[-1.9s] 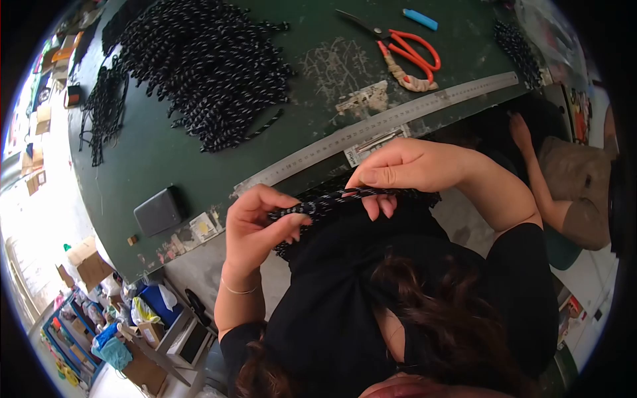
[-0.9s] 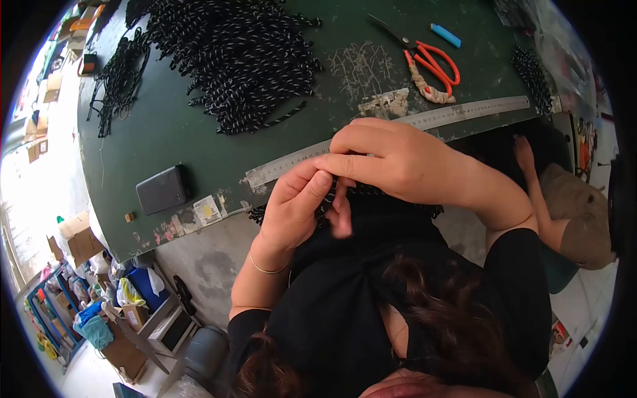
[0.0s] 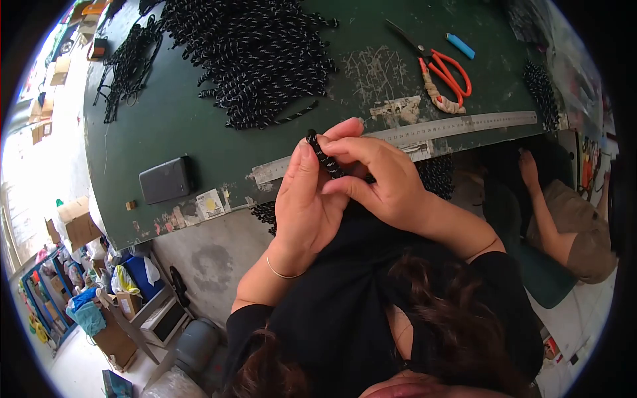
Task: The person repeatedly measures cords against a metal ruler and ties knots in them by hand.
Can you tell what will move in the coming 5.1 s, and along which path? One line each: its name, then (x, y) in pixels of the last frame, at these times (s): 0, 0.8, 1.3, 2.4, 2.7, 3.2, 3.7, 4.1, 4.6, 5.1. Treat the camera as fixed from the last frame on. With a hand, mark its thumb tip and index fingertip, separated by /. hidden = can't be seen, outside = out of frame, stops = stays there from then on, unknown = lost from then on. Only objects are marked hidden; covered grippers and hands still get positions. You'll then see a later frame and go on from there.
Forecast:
black cord with white flecks: (327, 162) (259, 97) hidden hidden hidden hidden hidden hidden hidden hidden
black cord with white flecks: hidden hidden hidden hidden hidden hidden hidden (406, 215) (405, 233) (323, 214)
bundle of long black flecked cords: (366, 182) (366, 182) (366, 182) (376, 201) (371, 193) (368, 213) (381, 207) (378, 208) (350, 208) (350, 208)
left hand: (302, 139)/(337, 133) (211, 131)/(217, 111) (239, 168)/(218, 157) (361, 191)/(359, 170) (363, 151)/(354, 128) (363, 200)/(346, 203) (353, 206)/(345, 206) (364, 221)/(362, 210) (331, 262)/(332, 259) (317, 220)/(314, 214)
right hand: (329, 188)/(328, 147) (314, 73)/(299, 64) outside (438, 378)/(421, 378) (432, 391)/(418, 389) (393, 210)/(383, 199) (423, 189)/(418, 190) (430, 231)/(433, 230) (492, 204)/(492, 204) (342, 223)/(329, 209)

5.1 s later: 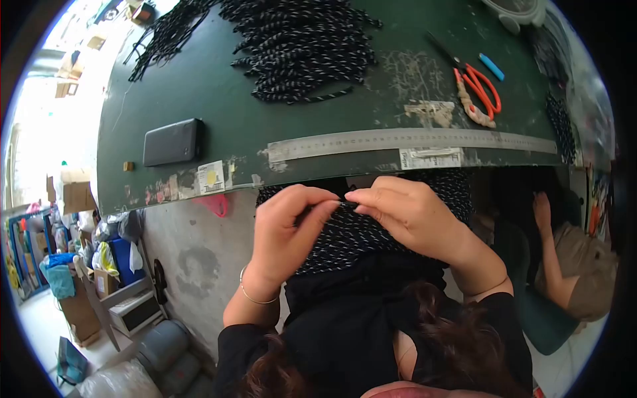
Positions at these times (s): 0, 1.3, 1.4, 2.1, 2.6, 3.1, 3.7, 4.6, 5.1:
black cord with white flecks: (342, 201) (334, 154) (341, 152) (346, 154) (305, 183) (275, 165) (289, 159) (328, 180) (342, 183)
left hand: (334, 207)/(332, 199) (275, 165)/(270, 159) (274, 165)/(270, 159) (277, 161)/(270, 152) (298, 191)/(296, 186) (266, 168)/(261, 168) (264, 170)/(261, 167) (305, 173)/(304, 162) (308, 172)/(305, 143)
right hand: (363, 216)/(351, 195) (371, 159)/(370, 152) (380, 157)/(380, 150) (387, 163)/(387, 154) (318, 187)/(316, 177) (290, 168)/(293, 164) (318, 162)/(319, 157) (350, 194)/(342, 194) (361, 201)/(360, 193)

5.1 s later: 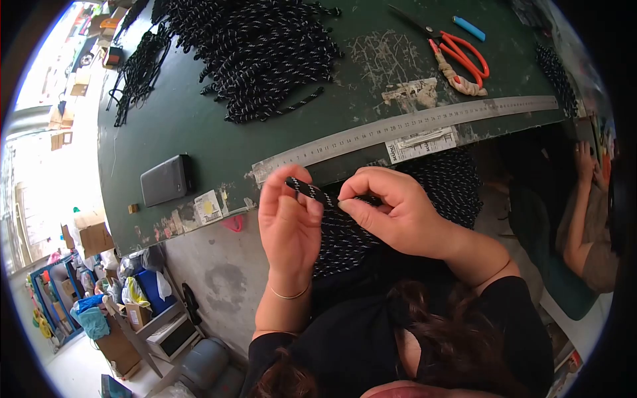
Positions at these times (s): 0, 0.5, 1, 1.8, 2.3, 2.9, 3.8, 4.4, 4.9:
black cord with white flecks: (323, 197) (331, 198) (356, 225) (357, 217) (353, 237) (360, 197) (359, 195) (345, 184) (360, 195)
left hand: (286, 193)/(278, 163) (334, 213)/(331, 211) (347, 240)/(346, 234) (352, 217)/(365, 203) (358, 225)/(367, 221) (355, 206)/(355, 181) (357, 195)/(353, 188) (339, 197)/(328, 190) (368, 219)/(369, 215)
right hand: (347, 211)/(345, 203) (352, 202)/(350, 195) (364, 218)/(351, 209) (364, 212)/(359, 203) (369, 207)/(359, 210) (374, 207)/(373, 202) (374, 222)/(360, 218) (362, 217)/(365, 207) (350, 190)/(346, 176)

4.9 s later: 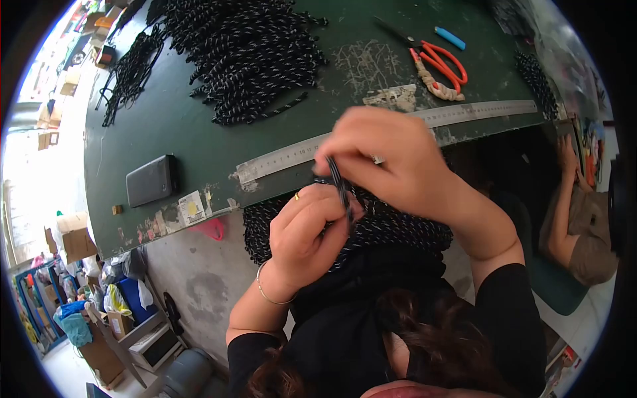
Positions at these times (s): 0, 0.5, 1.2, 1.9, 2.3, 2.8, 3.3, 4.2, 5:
black cord with white flecks: (341, 189) (332, 184) (331, 194) (356, 189) (331, 186) (347, 183) (339, 177) (347, 173) (333, 196)
left hand: (349, 214)/(350, 209) (320, 192)/(311, 184) (309, 198)/(314, 202) (346, 214)/(344, 208) (313, 190)/(306, 186) (349, 224)/(354, 214) (320, 192)/(311, 182) (323, 191)/(317, 184) (307, 204)/(307, 204)
right hand: (332, 183)/(328, 170) (346, 212)/(345, 204) (318, 211)/(319, 206) (323, 166)/(325, 154) (341, 207)/(344, 196) (331, 159)/(323, 150) (344, 219)/(341, 210) (347, 220)/(346, 214) (344, 189)/(353, 186)

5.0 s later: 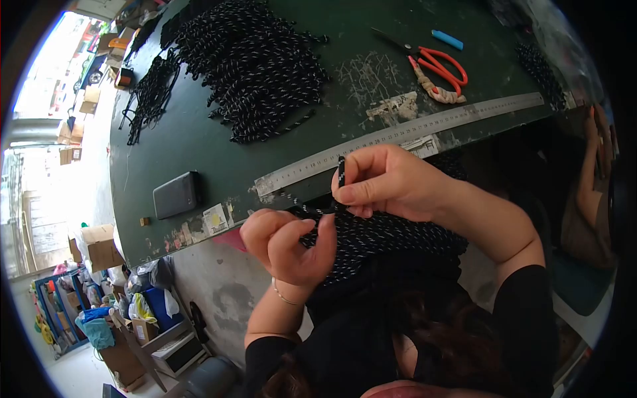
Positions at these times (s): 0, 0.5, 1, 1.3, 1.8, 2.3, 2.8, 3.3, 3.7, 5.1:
black cord with white flecks: (334, 204) (339, 207) (340, 201) (343, 202) (345, 201) (344, 201) (347, 202) (358, 208) (351, 202) (359, 211)
left hand: (313, 212)/(312, 212) (340, 216)/(328, 206) (327, 213)/(315, 206) (329, 212)/(317, 208) (331, 211)/(320, 207) (332, 212)/(322, 206) (335, 212)/(325, 207) (346, 215)/(338, 208) (342, 203)/(339, 194) (361, 221)/(353, 213)
right hand: (342, 197)/(351, 194) (347, 208)/(349, 198) (364, 186)/(351, 186) (369, 192)/(351, 190) (365, 202)/(352, 190) (361, 207)/(352, 192) (359, 213)/(353, 192) (365, 186)/(363, 167) (398, 178)/(390, 160) (371, 217)/(371, 205)

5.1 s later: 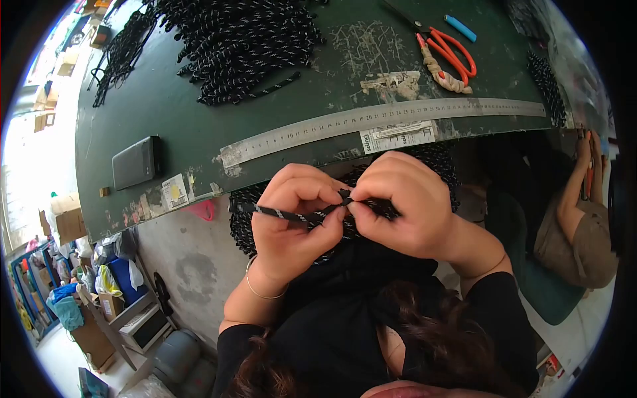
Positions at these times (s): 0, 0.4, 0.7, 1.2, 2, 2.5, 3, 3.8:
black cord with white flecks: (344, 199) (358, 210) (354, 215) (321, 175) (336, 234) (342, 228) (329, 201) (344, 182)
left hand: (344, 210)/(337, 201) (351, 216)/(348, 192) (345, 214)/(346, 170) (262, 172)/(263, 150) (338, 200)/(357, 238) (341, 193)/(363, 223) (324, 170)/(353, 180) (328, 181)/(336, 168)
right hand: (358, 208)/(361, 194) (360, 168)/(351, 150) (357, 127)/(356, 108) (367, 185)/(359, 168) (377, 216)/(355, 205) (367, 201)/(356, 191) (366, 184)/(355, 167) (353, 192)/(350, 193)

